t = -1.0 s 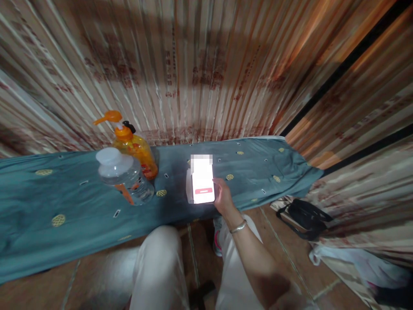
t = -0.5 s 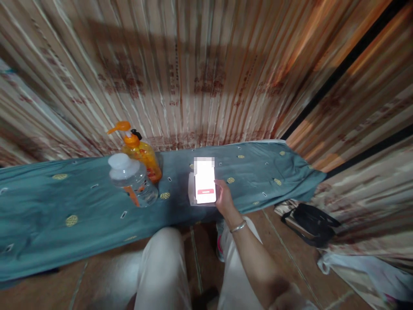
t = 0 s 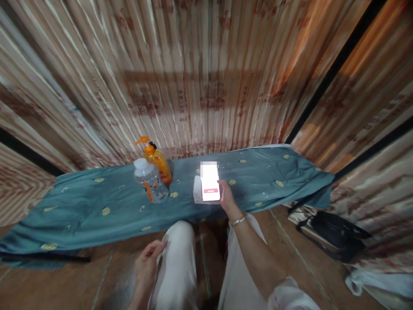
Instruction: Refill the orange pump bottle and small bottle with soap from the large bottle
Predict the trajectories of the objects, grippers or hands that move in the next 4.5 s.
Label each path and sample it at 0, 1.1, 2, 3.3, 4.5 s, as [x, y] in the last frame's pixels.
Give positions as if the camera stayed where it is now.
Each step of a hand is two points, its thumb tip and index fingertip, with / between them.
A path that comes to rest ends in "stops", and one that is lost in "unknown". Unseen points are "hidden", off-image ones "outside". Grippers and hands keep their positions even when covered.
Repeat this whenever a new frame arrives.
smartphone: [210, 182] [209, 178] [207, 170] [285, 168] [278, 171]
right hand: [217, 181]/[218, 182] [218, 182]/[218, 184] [203, 190]/[216, 176] [282, 178]/[297, 170] [209, 180]/[211, 170]

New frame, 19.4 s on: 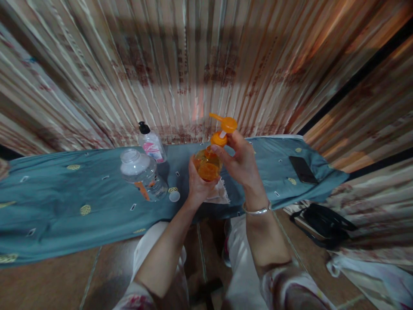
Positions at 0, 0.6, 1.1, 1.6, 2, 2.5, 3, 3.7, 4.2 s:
orange pump head with tube: [221, 136] [249, 107] [293, 63] [284, 68] outside [248, 132] [236, 146] [224, 160] hidden

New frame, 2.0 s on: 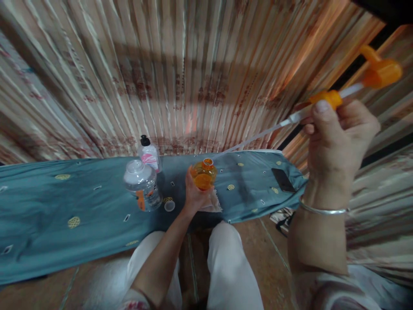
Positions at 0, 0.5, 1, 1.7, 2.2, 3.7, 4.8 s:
large clear bottle with orange label: [143, 186] [143, 186] [143, 186] [143, 186] [143, 186] [144, 188] [153, 181]
orange pump head with tube: [329, 100] [237, 148] [228, 159] [217, 172] hidden [218, 173] [218, 173]
left hand: [211, 187]/[193, 166] [211, 187]/[192, 167] [212, 189]/[191, 168] [212, 188]/[192, 168] [211, 190]/[188, 166] [157, 215]/[153, 212] [133, 205]/[151, 196]
right hand: [319, 104]/[318, 111] [230, 152]/[236, 144] unknown

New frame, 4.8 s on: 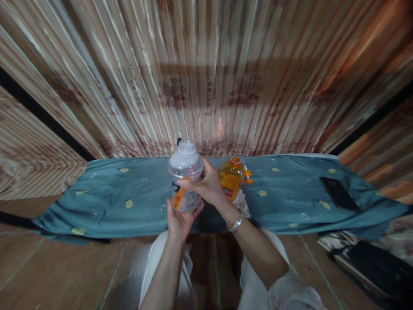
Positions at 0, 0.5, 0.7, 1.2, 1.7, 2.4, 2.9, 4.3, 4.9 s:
large clear bottle with orange label: [186, 177] [200, 183] [208, 182] [237, 190] [276, 188] [273, 182] [279, 180] [289, 179] [289, 180]
orange bottle: [231, 177] [231, 177] [231, 177] [231, 176] [232, 176] [238, 174] stops
left hand: [170, 196]/[183, 190] [186, 195]/[197, 189] [191, 194]/[204, 189] [211, 196]/[224, 196] [241, 189]/[213, 164] [242, 188]/[226, 166] [243, 188]/[229, 163] stops
right hand: [177, 182]/[188, 161] [188, 206]/[207, 159] [193, 204]/[211, 164] [221, 206]/[227, 195] [261, 197]/[271, 184] [266, 193]/[275, 176] [275, 195]/[283, 174] [290, 194]/[293, 169] [289, 193]/[292, 172]

